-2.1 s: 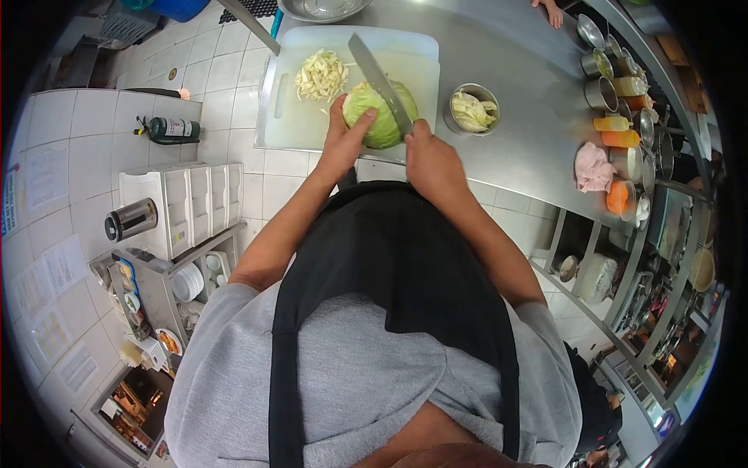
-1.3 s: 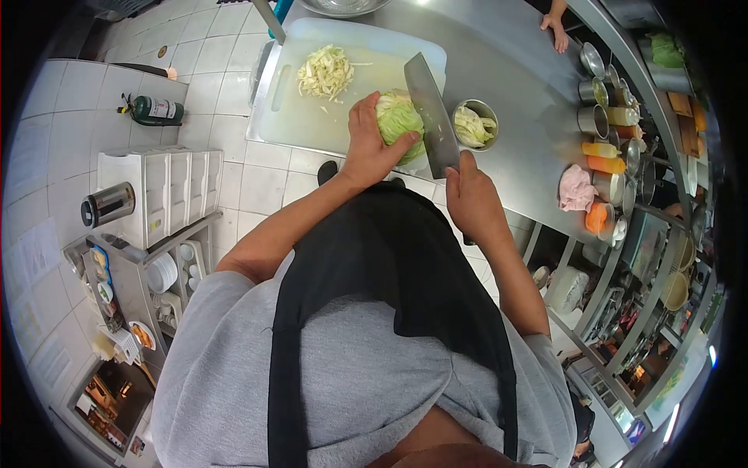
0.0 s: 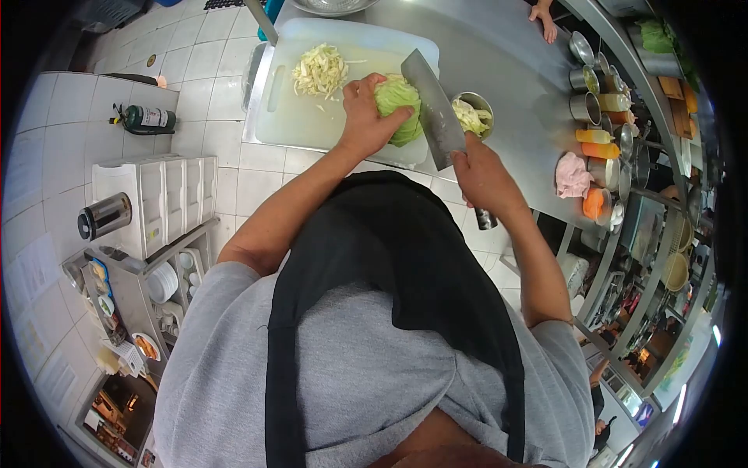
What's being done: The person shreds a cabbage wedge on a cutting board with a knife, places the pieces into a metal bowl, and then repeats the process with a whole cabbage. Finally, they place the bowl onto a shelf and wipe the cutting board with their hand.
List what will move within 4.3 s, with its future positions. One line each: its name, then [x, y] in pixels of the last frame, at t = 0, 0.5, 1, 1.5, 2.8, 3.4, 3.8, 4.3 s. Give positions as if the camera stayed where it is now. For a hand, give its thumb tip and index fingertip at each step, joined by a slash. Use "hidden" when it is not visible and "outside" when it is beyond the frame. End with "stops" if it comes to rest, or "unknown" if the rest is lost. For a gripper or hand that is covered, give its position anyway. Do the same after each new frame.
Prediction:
large kitchen knife: [436, 112] [419, 95] [427, 96] [411, 65] [437, 82] [452, 125] [442, 102] [431, 94]
left hand: [407, 112]/[381, 78] [405, 93]/[375, 72] [407, 97]/[388, 79] [402, 94]/[382, 76] [420, 119]/[403, 87] [389, 140]/[411, 84] [399, 135]/[374, 79] [389, 144]/[372, 91]
right hand: [455, 150]/[462, 152] [432, 136]/[440, 136] [448, 124]/[453, 129] [420, 95]/[429, 102] [440, 116]/[442, 115] [466, 166]/[471, 165] [454, 153]/[460, 152] [445, 142]/[452, 141]

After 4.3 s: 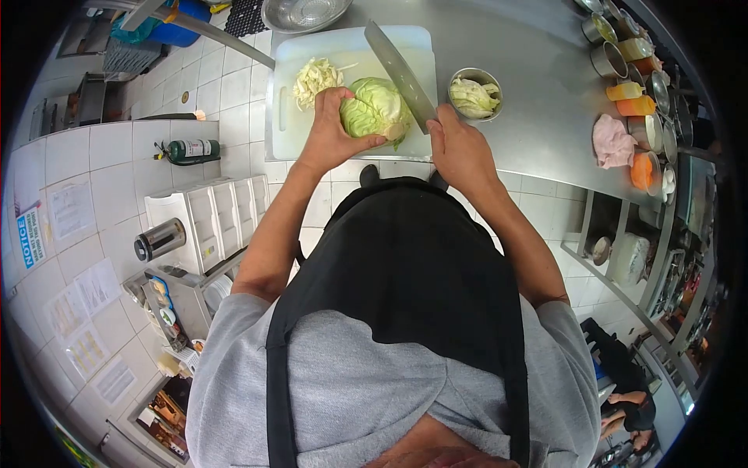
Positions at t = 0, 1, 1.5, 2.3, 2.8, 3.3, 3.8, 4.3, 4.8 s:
large kitchen knife: [403, 80] [367, 95] [378, 111] [368, 94] [394, 102] [406, 98] [405, 100] [403, 98] [388, 101]
head of green cabbage: [375, 112] [382, 117] [379, 115] [383, 109] [404, 114] stops
cabbage wedge: hidden hidden hidden hidden hidden hidden hidden [361, 80] [348, 111]
left hand: [382, 140]/[350, 93] [380, 145]/[351, 99] [375, 139]/[340, 103] [380, 138]/[349, 99] [392, 143]/[377, 91] [390, 134]/[378, 88] [391, 123]/[372, 80] [342, 70]/[359, 62] [349, 86]/[361, 82]
right hand: [432, 126]/[441, 123] [407, 138]/[420, 134] [424, 152]/[435, 148] [404, 135]/[416, 131] [426, 135]/[438, 132] [435, 138]/[444, 134] [433, 140]/[443, 137] [428, 133]/[439, 131] [428, 147]/[431, 138]

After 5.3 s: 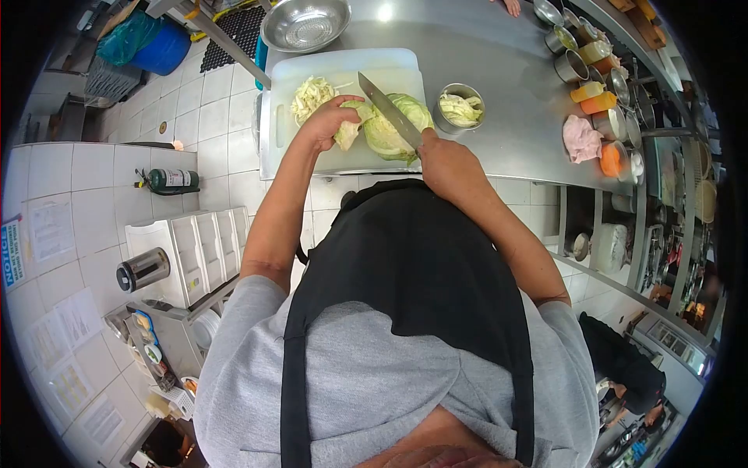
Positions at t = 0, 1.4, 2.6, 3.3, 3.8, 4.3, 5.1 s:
large kitchen knife: [393, 112] [443, 97] [561, 244] [560, 243] [537, 184] [425, 145] [429, 152]
head of green cabbage: [396, 126] [406, 125] [599, 137] [599, 139] [596, 133] stops
cabbage wedge: [351, 125] [327, 130] [327, 130] [327, 130] [327, 130] [327, 130] [352, 133]
left hand: [357, 116]/[363, 100] [394, 126]/[392, 140] [599, 136]/[590, 132] [600, 137]/[597, 116] [552, 104]/[551, 99] [309, 123]/[303, 111] [347, 141]/[359, 120]
right hand: [433, 155]/[434, 149] [464, 139]/[472, 136] [551, 268]/[546, 274] [551, 266]/[547, 273] [539, 225]/[539, 234] [460, 182]/[468, 183] [453, 185]/[459, 187]

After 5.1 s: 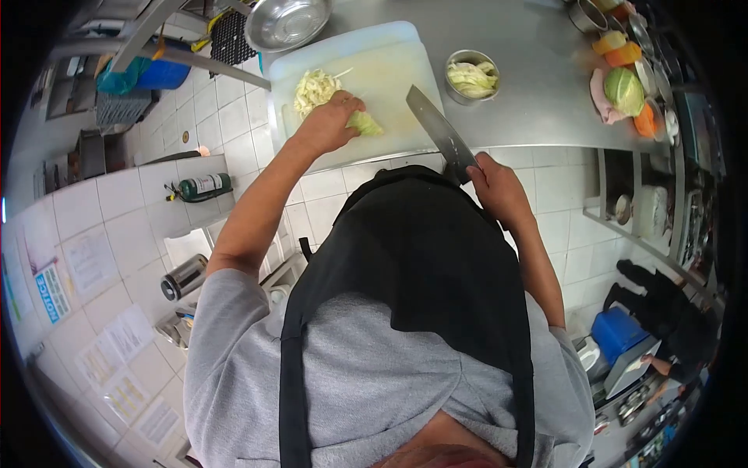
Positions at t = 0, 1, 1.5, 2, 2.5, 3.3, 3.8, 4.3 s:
large kitchen knife: [442, 133] [414, 111] [415, 83] [433, 91] [433, 94] [429, 93] stops
cabbage wedge: [360, 122] [383, 110] [388, 114] [362, 103] [362, 103] [362, 103] [362, 103] [381, 105]
left hand: [355, 132]/[364, 109] [376, 118]/[381, 97] [382, 126]/[383, 98] [408, 119]/[393, 101] [396, 105]/[389, 99] [221, 90]/[228, 92] [322, 124]/[319, 114] [377, 115]/[371, 94]
right hand: [471, 167]/[479, 168] [443, 137]/[450, 135] [443, 117]/[450, 116] [456, 126]/[463, 123] [455, 125]/[462, 118] [452, 125]/[461, 119] [451, 127]/[462, 123] [451, 129]/[461, 126]

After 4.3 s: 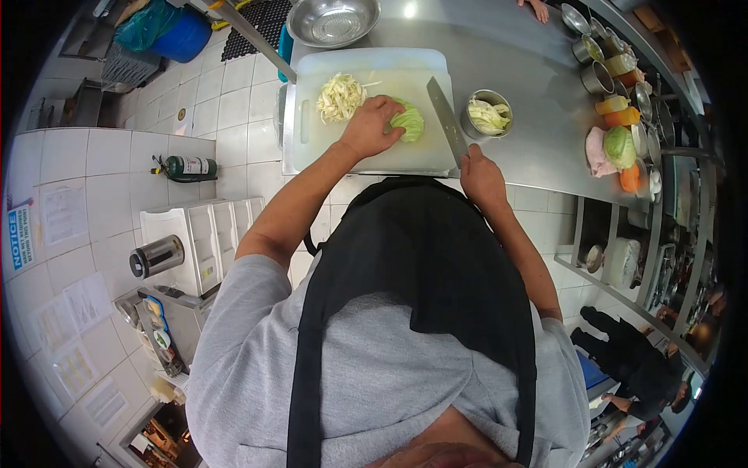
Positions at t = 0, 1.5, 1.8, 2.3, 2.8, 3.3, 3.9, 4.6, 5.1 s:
large kitchen knife: [448, 122] [433, 120] [419, 116] [423, 122] [403, 104] [415, 119] [398, 104] [409, 115] [397, 105]
left hand: [400, 130]/[399, 110] [407, 134]/[406, 108] [405, 134]/[404, 109] [405, 131]/[401, 110] [398, 134]/[401, 110] [388, 127]/[396, 113] [388, 126]/[395, 113] stops
right hand: [463, 158]/[472, 156] [464, 158]/[470, 156] [446, 154]/[452, 151] [453, 164]/[461, 160] [431, 139]/[437, 137] [452, 161]/[456, 156] [431, 142]/[434, 137] [446, 150]/[450, 144] [430, 140]/[432, 137]

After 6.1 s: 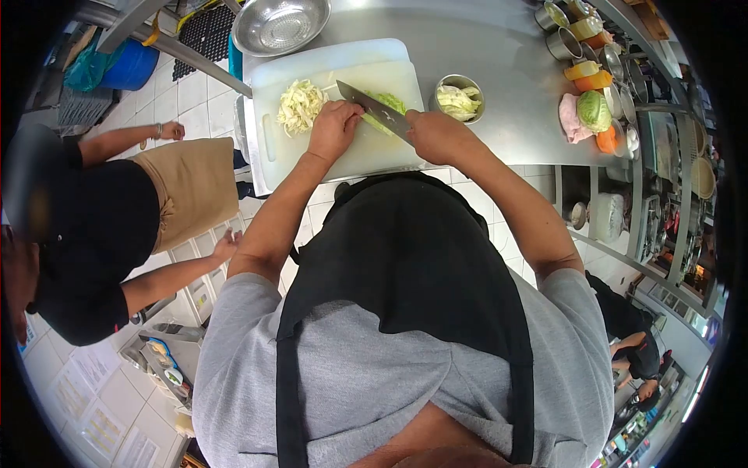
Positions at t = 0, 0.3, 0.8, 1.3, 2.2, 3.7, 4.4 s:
large kitchen knife: [376, 111] [374, 110] [366, 110] [470, 103] [519, 158] [528, 174] [532, 174]
cabbage wedge: [385, 111] [383, 110] [386, 111] [392, 120] [463, 71] [476, 100] [464, 99]
left hand: [356, 117]/[360, 112] [355, 117]/[359, 112] [355, 119]/[358, 115] [371, 121]/[414, 104] [457, 94]/[472, 65] [478, 108]/[478, 91] [476, 70]/[463, 73]
right hand: [419, 133]/[416, 128] [411, 134]/[413, 128] [402, 140]/[404, 135] [481, 146]/[485, 142] [520, 195]/[524, 204] [529, 209]/[532, 219] [532, 208]/[534, 217]

